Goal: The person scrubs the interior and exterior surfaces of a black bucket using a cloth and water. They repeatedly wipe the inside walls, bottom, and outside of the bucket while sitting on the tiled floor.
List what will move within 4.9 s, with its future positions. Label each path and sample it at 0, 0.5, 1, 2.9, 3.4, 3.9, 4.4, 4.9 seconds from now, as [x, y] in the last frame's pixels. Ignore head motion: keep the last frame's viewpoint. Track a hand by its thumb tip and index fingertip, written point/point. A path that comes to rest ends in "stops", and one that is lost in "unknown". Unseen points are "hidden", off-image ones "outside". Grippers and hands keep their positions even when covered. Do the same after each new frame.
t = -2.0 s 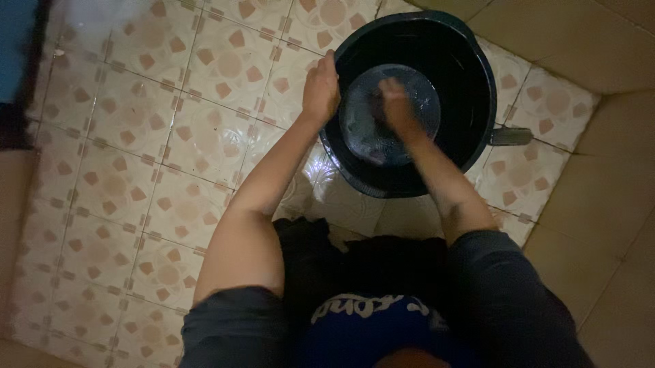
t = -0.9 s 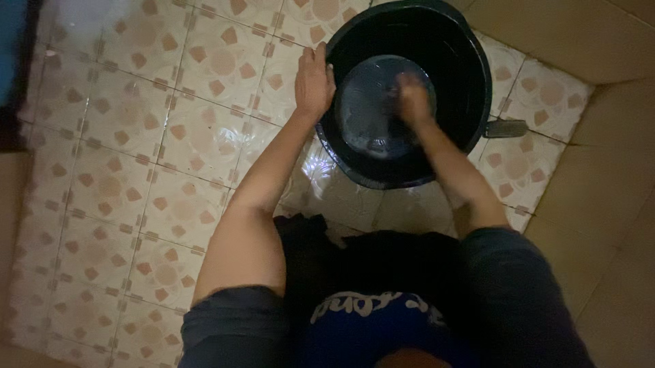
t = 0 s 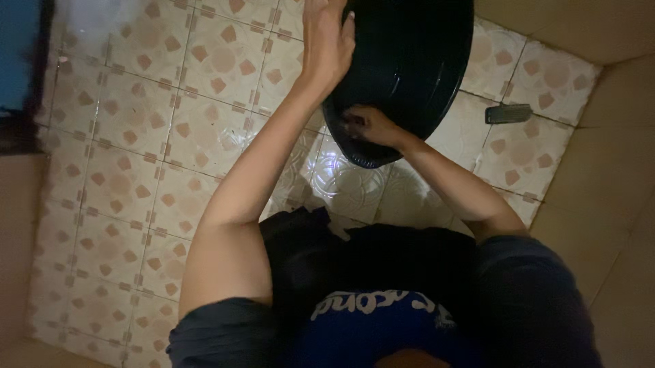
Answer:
black plastic bucket: [399, 66] [390, 61] [381, 56] [394, 57] [399, 58] [404, 59] [409, 60] [410, 61]
small purple cloth: [353, 123] [342, 119] [347, 122] [328, 110] [350, 101] [389, 86] [406, 72] [394, 78]
right hand: [347, 129]/[345, 120] [337, 121]/[333, 110] [343, 124]/[337, 107] [327, 111]/[328, 108] [347, 104]/[346, 99] [380, 94]/[376, 85] [395, 82]/[395, 75] [384, 85]/[383, 78]

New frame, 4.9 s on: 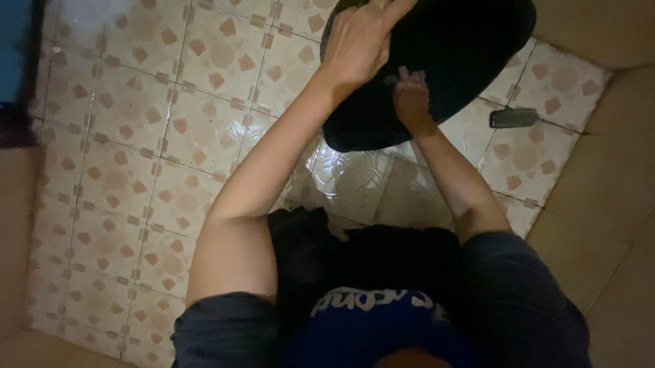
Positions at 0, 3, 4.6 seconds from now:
black plastic bucket: [426, 61] [397, 73] [405, 77]
small purple cloth: [404, 78] [369, 117] [399, 91]
left hand: [378, 29]/outside [407, 24]/[430, 5] [399, 43]/outside
right hand: [394, 85]/[392, 78] [364, 128]/[366, 123] [390, 101]/[388, 87]

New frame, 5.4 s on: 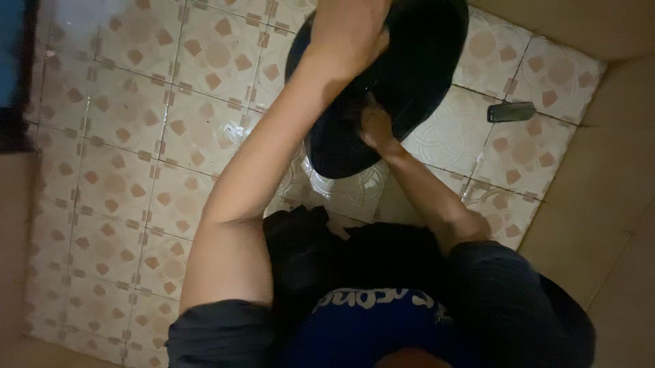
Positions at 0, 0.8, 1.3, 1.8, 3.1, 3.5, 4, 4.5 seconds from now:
black plastic bucket: [381, 77] [393, 68] [391, 68] [398, 67] [404, 63] stops
small purple cloth: [361, 105] [382, 89] [385, 92] [384, 89] [358, 113] [415, 75] [402, 89] [388, 98]
left hand: [374, 44]/[381, 12] [414, 20]/[422, 2] [397, 16]/[394, 13] [378, 27]/outside [357, 14]/[361, 9] [369, 21]/[376, 10] [400, 16]/outside [394, 19]/outside
right hand: [362, 121]/[364, 105] [378, 100]/[377, 87] [380, 95]/[384, 87] [379, 94]/[382, 84] [361, 114]/[358, 104] [412, 87]/[408, 78] [395, 98]/[394, 91] [384, 103]/[384, 99]

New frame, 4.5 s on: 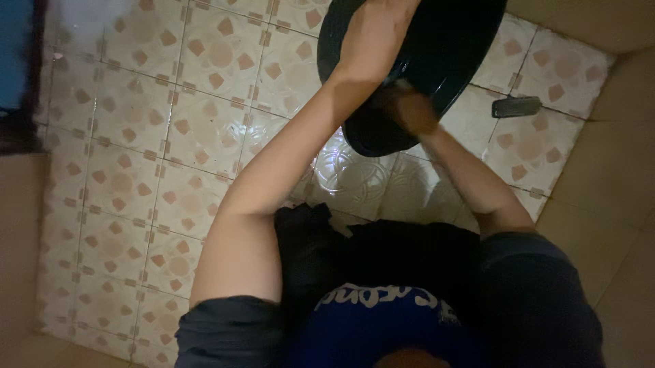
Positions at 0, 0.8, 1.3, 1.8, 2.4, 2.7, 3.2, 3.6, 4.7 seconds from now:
black plastic bucket: [410, 56] [418, 54] [417, 56] [419, 54] [423, 56] [423, 55] [409, 70] [393, 78] [403, 55]
small purple cloth: [392, 93] [402, 92] [412, 84] [396, 103] [377, 126] [410, 79] [394, 98] [395, 94] [398, 81]
left hand: [400, 11]/outside [417, 17]/outside [421, 16]/outside [425, 24]/outside [433, 24]/outside [413, 22]/outside [400, 49]/[424, 2] [394, 87]/[406, 15] [383, 24]/outside
right hand: [388, 98]/[387, 94] [390, 100]/[390, 80] [401, 93]/[400, 85] [366, 110]/[372, 81] [361, 119]/[360, 100] [409, 82]/[412, 71] [375, 99]/[374, 82] [369, 106]/[371, 90] [393, 87]/[393, 82]

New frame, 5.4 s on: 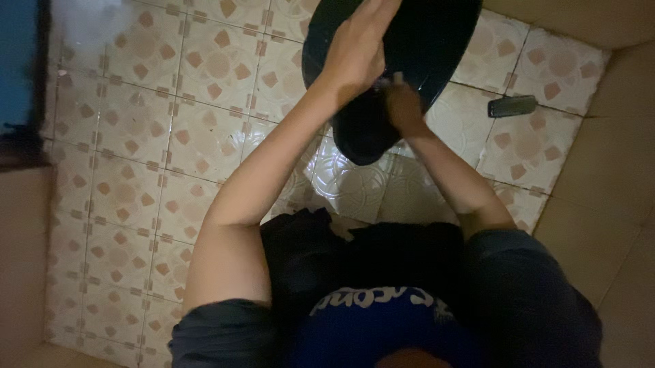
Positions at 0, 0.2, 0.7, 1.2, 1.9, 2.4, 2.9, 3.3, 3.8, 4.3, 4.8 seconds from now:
black plastic bucket: [391, 61] [392, 62] [393, 61] [395, 60] [396, 63] [406, 63] [420, 63] [384, 68] stops
small purple cloth: [388, 85] [346, 122] [382, 90] [390, 78] [396, 76] [401, 69] [393, 82] [368, 105] [349, 129] [360, 116] [398, 74]
left hand: [371, 32]/outside [373, 31]/outside [367, 34]/outside [367, 36]/outside [366, 35]/outside [382, 51]/outside [368, 83]/[380, 45] [374, 28]/outside [378, 29]/outside [370, 31]/outside [365, 32]/outside
right hand: [379, 97]/[377, 87] [345, 120]/[343, 95] [372, 99]/[375, 89] [385, 89]/[386, 79] [392, 87]/[388, 81] [397, 75]/[399, 67] [384, 89]/[386, 76] [356, 114]/[352, 95] [349, 134]/[343, 108] [360, 121]/[355, 105] [393, 86]/[390, 80]

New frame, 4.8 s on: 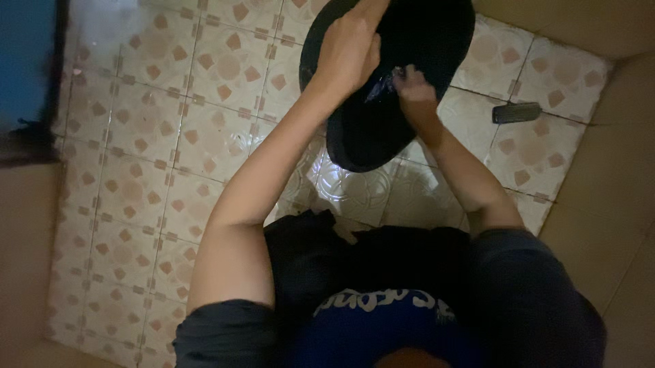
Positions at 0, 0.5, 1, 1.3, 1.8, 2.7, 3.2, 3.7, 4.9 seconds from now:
black plastic bucket: [386, 72] [389, 69] [385, 69] [386, 69] [396, 68] [413, 71] [429, 62] [386, 58] [391, 55]
small purple cloth: [401, 77] [388, 102] [360, 137] [387, 94] [404, 79] [411, 84] [404, 94] [400, 76] hidden
left hand: [369, 34]/outside [380, 36]/outside [375, 37]/outside [372, 31]/outside [380, 39]/outside [391, 91]/[406, 22] [386, 115]/[396, 75] [383, 41]/outside [393, 41]/outside
right hand: [396, 88]/[394, 82] [386, 108]/[382, 98] [361, 138]/[354, 122] [385, 106]/[383, 94] [400, 90]/[397, 77] [396, 86]/[398, 80] [391, 89]/[393, 72] [388, 86]/[382, 80] [390, 95]/[384, 77]

